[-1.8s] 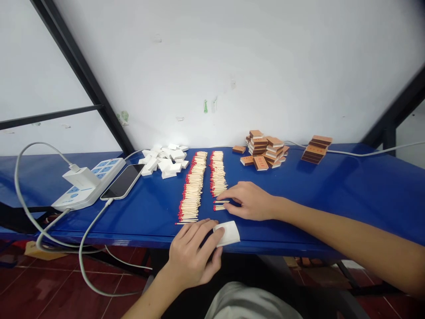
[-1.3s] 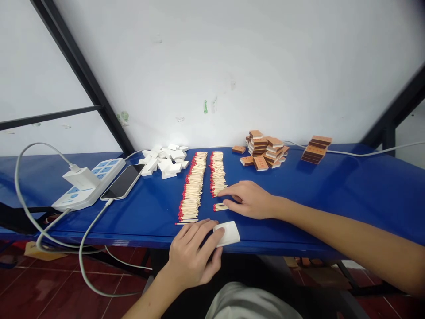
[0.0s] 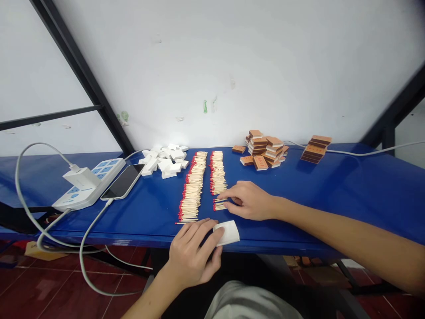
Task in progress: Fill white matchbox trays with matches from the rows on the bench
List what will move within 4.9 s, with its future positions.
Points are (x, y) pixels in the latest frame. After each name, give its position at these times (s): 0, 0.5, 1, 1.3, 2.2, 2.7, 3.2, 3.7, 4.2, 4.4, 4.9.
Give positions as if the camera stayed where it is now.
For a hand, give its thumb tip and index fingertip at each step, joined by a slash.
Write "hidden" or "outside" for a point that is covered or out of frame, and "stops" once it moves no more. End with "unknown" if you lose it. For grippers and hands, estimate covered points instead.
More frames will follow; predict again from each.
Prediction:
right hand: (226, 204)/(218, 202) (226, 201)/(216, 197) (226, 200)/(217, 197) (228, 198)/(220, 198) (226, 197)/(225, 200) (228, 198)/(228, 201) (228, 197)/(228, 200) (227, 198)/(228, 203) (229, 209)/(219, 215) stops

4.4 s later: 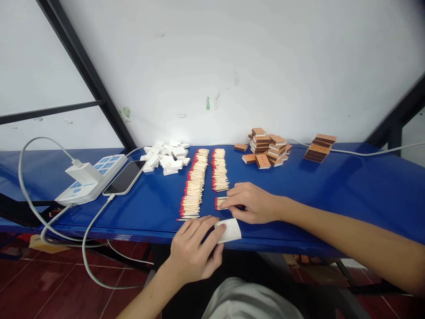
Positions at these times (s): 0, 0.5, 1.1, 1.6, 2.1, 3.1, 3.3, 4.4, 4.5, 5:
right hand: (231, 207)/(221, 212) (230, 206)/(221, 211) (230, 205)/(222, 208) (230, 204)/(220, 207) (229, 201)/(219, 202) (225, 206)/(220, 203) (225, 205)/(221, 204) (225, 206)/(220, 209) stops

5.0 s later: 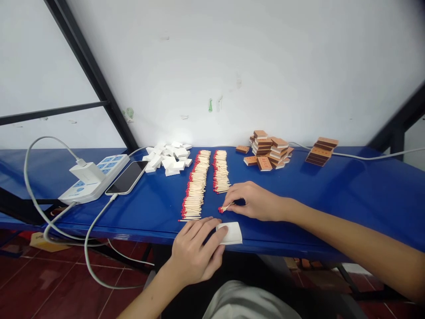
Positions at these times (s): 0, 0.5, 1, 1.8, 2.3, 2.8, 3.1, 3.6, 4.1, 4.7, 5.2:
white matchbox tray: (229, 233) (229, 233) (224, 230) (222, 231) (222, 230) (225, 228) (228, 228) (228, 228) (223, 228) (222, 224) (218, 225)
bunch of red-tipped matches: (225, 207) (226, 208) (226, 206) (220, 232) (222, 235) (227, 235) (230, 234) (230, 233) (225, 232) (223, 229) (220, 232)
small bunch of red-tipped matches: hidden hidden hidden (225, 205) (225, 205) (225, 205) (225, 205) (225, 206) (228, 205) (223, 209) (219, 231)
left hand: (218, 244)/(227, 231) (219, 245)/(227, 231) (216, 242)/(220, 232) (215, 240)/(218, 227) (216, 240)/(221, 229) (217, 240)/(219, 238) (219, 240)/(221, 240) (219, 239)/(223, 230) (216, 240)/(223, 226) (215, 236)/(218, 218) (214, 237)/(220, 225)
right hand: (228, 210)/(223, 213) (230, 208)/(224, 213) (230, 208)/(224, 211) (224, 233)/(216, 235) (232, 231)/(223, 240) (232, 215)/(224, 220) (231, 202)/(227, 201) (231, 205)/(229, 209) (232, 205)/(233, 206) (230, 209)/(229, 209) (227, 228)/(226, 229)

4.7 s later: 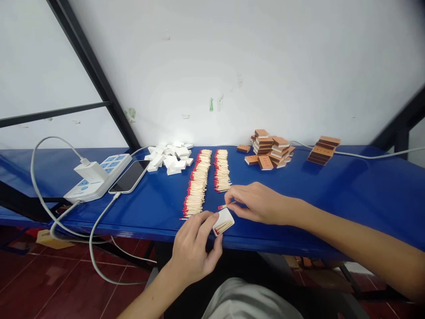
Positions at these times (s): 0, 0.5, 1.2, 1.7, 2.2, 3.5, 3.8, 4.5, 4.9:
white matchbox tray: (222, 222) (219, 223) (222, 222) (227, 226) (229, 229) stops
bunch of red-tipped matches: (224, 227) (221, 230) (225, 227) (229, 232) (230, 236) stops
small bunch of red-tipped matches: (224, 206) (220, 228) hidden hidden hidden hidden hidden hidden hidden
left hand: (216, 234)/(219, 216) (215, 234)/(221, 223) (215, 234)/(221, 225) (218, 237)/(224, 228) stops
right hand: (230, 207)/(230, 207) (228, 226)/(227, 227) (232, 217)/(230, 221) (235, 196)/(222, 193) (236, 198)/(221, 192) (234, 197)/(224, 195) (233, 198)/(225, 198) (228, 199)/(229, 201) (229, 197)/(223, 192)

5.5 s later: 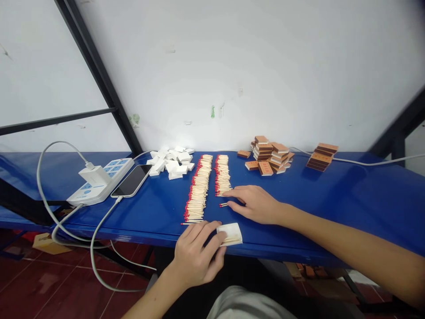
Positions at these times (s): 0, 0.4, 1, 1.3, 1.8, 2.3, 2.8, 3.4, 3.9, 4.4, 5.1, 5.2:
right hand: (230, 203)/(221, 197) (230, 202)/(221, 197) (231, 200)/(223, 197) (231, 200)/(223, 196) (231, 200)/(224, 200) (231, 201)/(225, 202) (230, 202)/(227, 205) (230, 202)/(227, 203) (229, 203)/(222, 195) stops

